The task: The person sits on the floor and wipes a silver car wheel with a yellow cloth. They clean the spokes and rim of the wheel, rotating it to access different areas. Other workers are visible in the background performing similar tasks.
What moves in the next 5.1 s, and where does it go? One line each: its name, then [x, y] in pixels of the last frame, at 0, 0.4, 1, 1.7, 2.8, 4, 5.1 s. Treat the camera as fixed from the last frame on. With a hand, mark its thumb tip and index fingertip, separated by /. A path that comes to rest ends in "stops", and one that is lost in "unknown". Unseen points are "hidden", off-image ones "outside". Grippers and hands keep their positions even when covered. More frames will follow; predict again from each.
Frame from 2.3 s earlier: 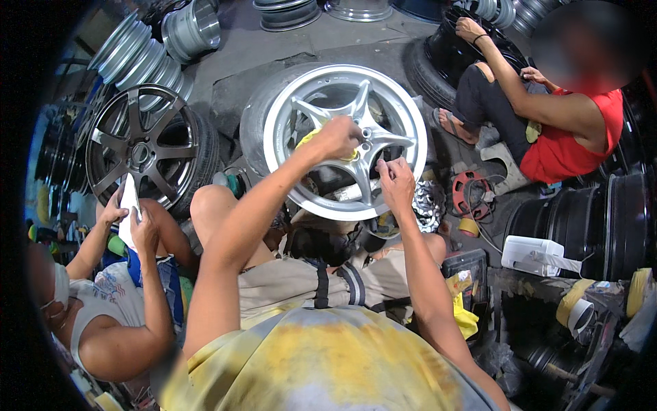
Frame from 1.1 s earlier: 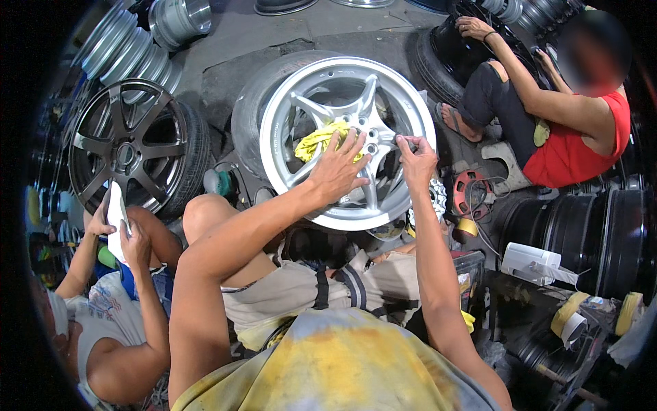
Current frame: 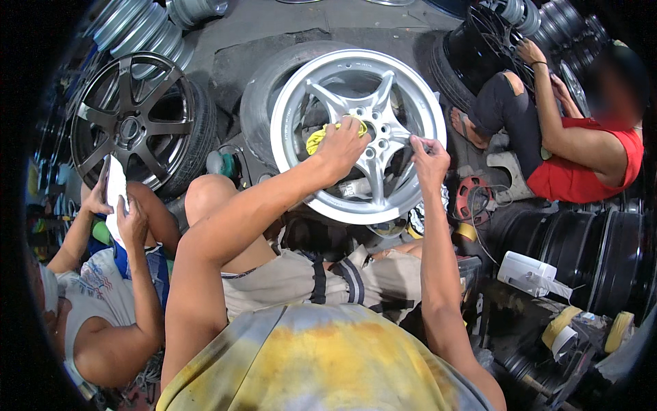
yellow wiping cloth: [322, 138] [328, 139] [337, 140] [332, 140] [365, 133] [357, 180] [338, 198]
small gray sandpaper piece: [421, 145] [410, 139] [410, 119] [403, 116] [461, 210] [430, 218] [394, 197]
left hand: [345, 154]/[360, 140] [347, 150]/[351, 146] [366, 162]/[375, 153] [360, 157]/[367, 149] [410, 152]/[421, 143] [365, 211]/[378, 207] [366, 231]/[364, 219]
right hand: [414, 138]/[417, 142] [405, 135]/[411, 140] [396, 121]/[406, 118] [391, 118]/[399, 116] [453, 199]/[453, 202] [425, 214]/[428, 211] [393, 191]/[399, 191]

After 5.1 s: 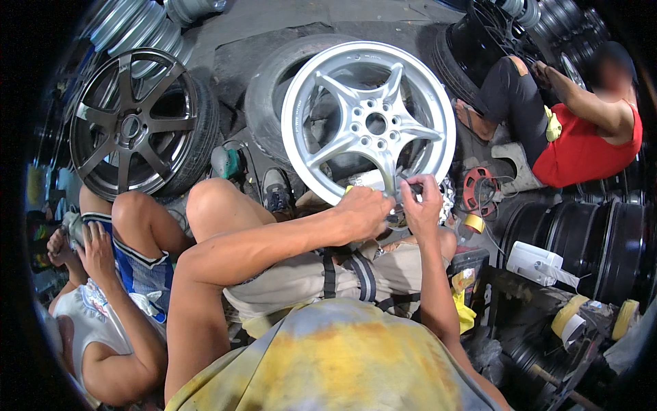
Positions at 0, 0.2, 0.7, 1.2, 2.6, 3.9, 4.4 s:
yellow wiping cloth: [351, 190] [334, 184] [329, 176] hidden [335, 160] [336, 172] [345, 180]
small gray sandpaper piece: [408, 189] [398, 176] [381, 157] hidden [400, 157] [408, 138] [411, 99]
left hand: [380, 222]/[378, 210] [360, 194]/[369, 173] [355, 180]/[363, 154] [335, 168]/[337, 142] [358, 168]/[363, 152] [370, 171]/[379, 159] [379, 202]/[383, 196]
right hand: [406, 183]/[412, 183] [395, 177]/[399, 172] [385, 164]/[384, 158] [385, 165]/[386, 163] [408, 159]/[398, 149] [424, 149]/[411, 139] [414, 108]/[409, 99]

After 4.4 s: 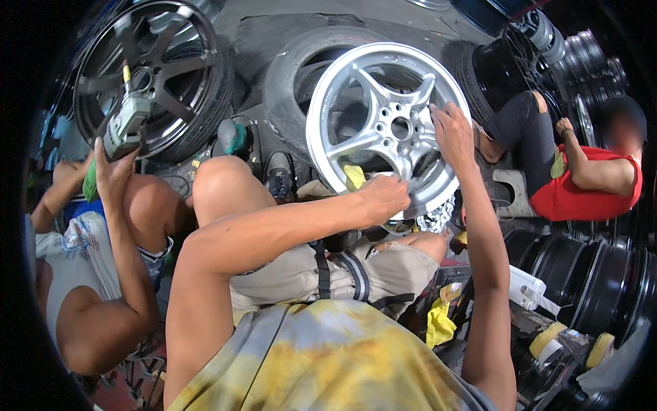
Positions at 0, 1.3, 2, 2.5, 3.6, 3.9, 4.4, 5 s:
yellow wiping cloth: [355, 178] [342, 170] [377, 89] [443, 198] [415, 122] [409, 145] [393, 113] [401, 148]
small gray sandpaper piece: [435, 110] [446, 210] [408, 217] hidden hidden hidden hidden hidden
left hand: [387, 205]/[391, 200] [359, 202]/[362, 196] [408, 42]/[406, 35] [482, 224]/[485, 204] [369, 67]/[353, 62] stops
right hand: [437, 119]/[433, 109] [445, 213]/[444, 207] [403, 221]/[412, 212] [460, 232]/[450, 207] [424, 141]/[427, 124] [409, 166]/[413, 155] [391, 130]/[393, 124] [399, 172]/[407, 163]

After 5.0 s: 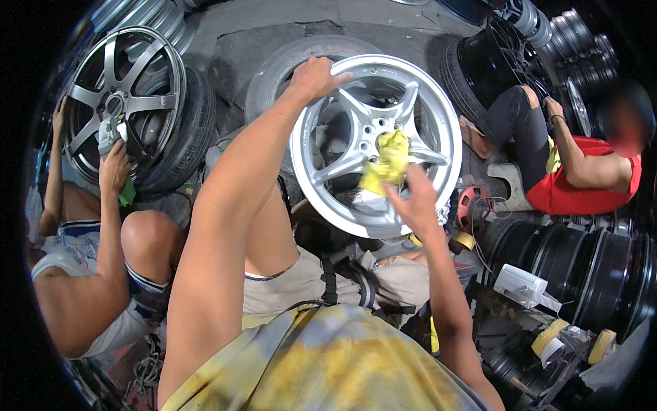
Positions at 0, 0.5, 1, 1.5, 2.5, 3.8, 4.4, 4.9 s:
yellow wiping cloth: [387, 162] [343, 179] [417, 203] [403, 164] [393, 218] [394, 68] [392, 51] [416, 66]
left hand: [351, 78]/[329, 73] [349, 76]/[328, 71] [350, 78]/[332, 73] [349, 77]/[326, 73] [346, 71]/[330, 63] [423, 74]/[416, 83] [415, 68]/[409, 63] [438, 86]/[428, 79]
right hand: [387, 187]/[394, 178] [335, 201]/[332, 191] [421, 226]/[425, 220] [409, 180]/[412, 170] [395, 228]/[402, 221] [374, 223]/[383, 213] [373, 224]/[378, 210] [392, 219]/[392, 214]

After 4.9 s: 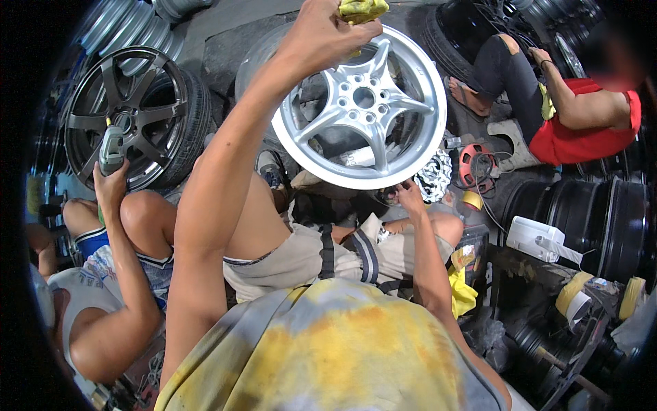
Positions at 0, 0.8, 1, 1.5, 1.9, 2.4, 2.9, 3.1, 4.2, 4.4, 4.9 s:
yellow wiping cloth: [361, 11] [371, 15] [365, 14] [356, 14] [348, 13] [352, 21] [392, 67] [396, 95] [429, 106] [418, 98] [337, 22]
small gray sandpaper piece: [401, 187] [399, 188] [397, 187] [397, 189] [401, 189] [402, 187] [447, 162] [430, 154] hidden hidden hidden
left hand: [384, 22]/[377, 20] [387, 33]/[380, 23] [381, 35]/[370, 20] [381, 35]/[363, 20] [363, 31]/[356, 20] [378, 9]/[373, 8] [392, 28]/[400, 50] [414, 71]/[408, 85] [441, 110]/[434, 91] [428, 103]/[417, 100] [349, 16]/[331, 29]
right hand: [396, 186]/[396, 182] [395, 186]/[394, 185] [389, 189]/[392, 184] [388, 190]/[393, 189] [393, 185]/[396, 183] [396, 185]/[399, 182] [443, 168]/[447, 164] [430, 162]/[437, 156] [431, 120]/[427, 108] [419, 124]/[416, 104] [387, 133]/[385, 124]

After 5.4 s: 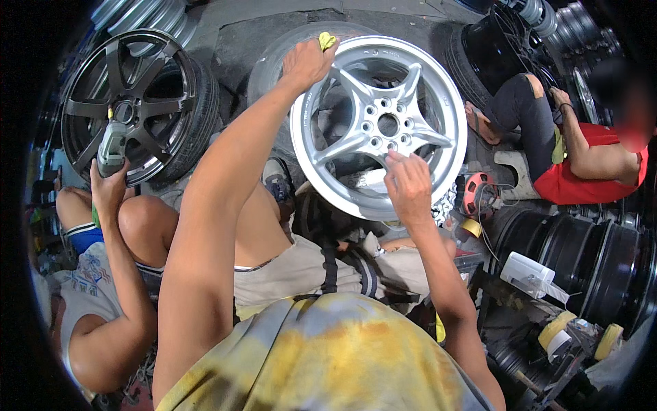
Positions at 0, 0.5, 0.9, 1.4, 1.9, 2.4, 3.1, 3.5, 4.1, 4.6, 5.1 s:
yellow wiping cloth: [326, 41] [325, 42] [330, 40] [326, 43] [327, 42] [323, 42] [325, 42] [328, 41] [335, 38] [392, 137] [388, 127]
left hand: [342, 42]/[317, 52] [338, 42]/[315, 52] [340, 44]/[317, 53] [338, 43]/[315, 51] [339, 42]/[316, 50] [338, 42]/[317, 50] [338, 43]/[315, 51] [339, 43]/[316, 51] [340, 44]/[326, 35] [401, 160]/[404, 140] [393, 149]/[395, 141]
right hand: [391, 174]/[390, 162] [385, 167]/[381, 160] [386, 171]/[381, 168] [383, 167]/[381, 156] [377, 162]/[374, 157] [380, 175]/[377, 167] [423, 164]/[413, 151] [418, 167]/[409, 154] [444, 161]/[434, 149] [462, 178]/[465, 178] [451, 169]/[456, 170]

